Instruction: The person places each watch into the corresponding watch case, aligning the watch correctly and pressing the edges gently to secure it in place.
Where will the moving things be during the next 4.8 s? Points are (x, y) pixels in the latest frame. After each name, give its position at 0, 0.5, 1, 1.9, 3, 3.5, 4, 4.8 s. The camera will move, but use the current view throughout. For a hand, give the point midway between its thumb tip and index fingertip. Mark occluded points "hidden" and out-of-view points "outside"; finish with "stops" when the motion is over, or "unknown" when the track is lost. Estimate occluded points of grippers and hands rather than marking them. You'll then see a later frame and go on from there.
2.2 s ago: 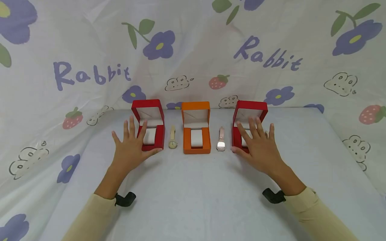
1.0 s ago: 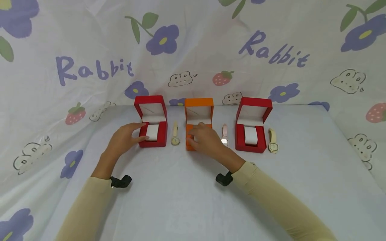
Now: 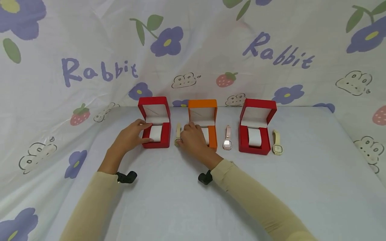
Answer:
cream watch with round face: (178, 141) (176, 141) (172, 141) (178, 140) (188, 138) (191, 138) (191, 137) (198, 131)
white watch cushion: (156, 133) (156, 133) (156, 133) (155, 132) (155, 131) (155, 131) (151, 123) (179, 131)
left hand: (158, 132) (160, 133) (161, 133) (160, 132) (161, 130) (161, 130) (157, 124) (182, 130)
right hand: (184, 139) (182, 138) (177, 138) (182, 135) (193, 133) (196, 131) (198, 130) (202, 127)

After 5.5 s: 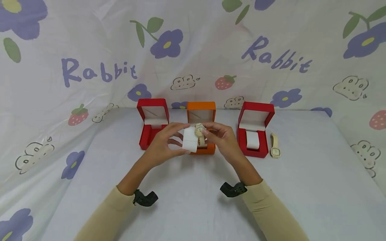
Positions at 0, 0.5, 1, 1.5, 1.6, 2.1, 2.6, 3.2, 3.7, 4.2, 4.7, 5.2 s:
cream watch with round face: (200, 132) (200, 131) (199, 128) (198, 124) (198, 124) (197, 125) (196, 124) (195, 125) (199, 131) (202, 135) (202, 132) (202, 131)
white watch cushion: (191, 139) (194, 135) (194, 132) (193, 127) (193, 127) (192, 128) (191, 126) (190, 128) (195, 134) (197, 137) (197, 134) (197, 133)
left hand: (193, 137) (196, 134) (196, 130) (195, 126) (195, 126) (194, 128) (193, 126) (193, 127) (196, 131) (198, 134) (198, 132) (198, 131)
right hand: (204, 128) (204, 127) (205, 126) (205, 126) (205, 127) (204, 128) (203, 127) (204, 128) (204, 131) (203, 135) (203, 133) (202, 132)

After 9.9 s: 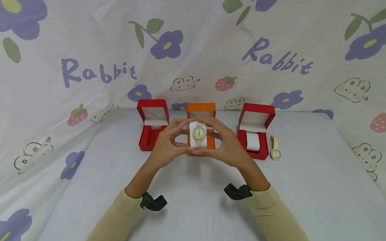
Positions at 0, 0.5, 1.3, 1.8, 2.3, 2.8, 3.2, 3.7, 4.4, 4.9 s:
cream watch with round face: (199, 133) (199, 134) (198, 134) (197, 135) (197, 136) (196, 136) (196, 134) (193, 132) (183, 130) (171, 127)
white watch cushion: (198, 135) (197, 136) (197, 135) (197, 137) (197, 138) (196, 137) (196, 136) (193, 134) (183, 133) (172, 130)
left hand: (198, 133) (198, 133) (197, 132) (197, 133) (198, 134) (197, 134) (196, 133) (194, 131) (182, 132) (172, 129)
right hand: (199, 134) (199, 135) (201, 134) (201, 136) (199, 136) (198, 135) (198, 134) (199, 133) (191, 132) (180, 130)

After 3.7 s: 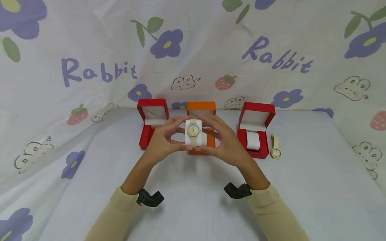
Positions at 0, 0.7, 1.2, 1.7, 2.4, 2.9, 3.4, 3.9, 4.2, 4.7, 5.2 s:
cream watch with round face: (193, 131) (183, 129) (171, 126) (161, 125) (154, 127) (153, 127) (152, 129) stops
white watch cushion: (194, 133) (184, 132) (172, 129) (161, 129) (155, 131) (153, 130) (153, 132) stops
left hand: (194, 130) (183, 131) (172, 128) (163, 127) (157, 129) stops
right hand: (199, 132) (191, 131) (181, 129) (171, 128) (164, 129) (163, 129) (162, 130) stops

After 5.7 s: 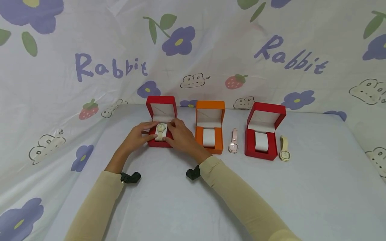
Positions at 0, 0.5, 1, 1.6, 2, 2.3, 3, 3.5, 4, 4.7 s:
right hand: (171, 130) (174, 120) (179, 102) (176, 96) (174, 96) (172, 99) (171, 104) (170, 107) (170, 112) (169, 119)

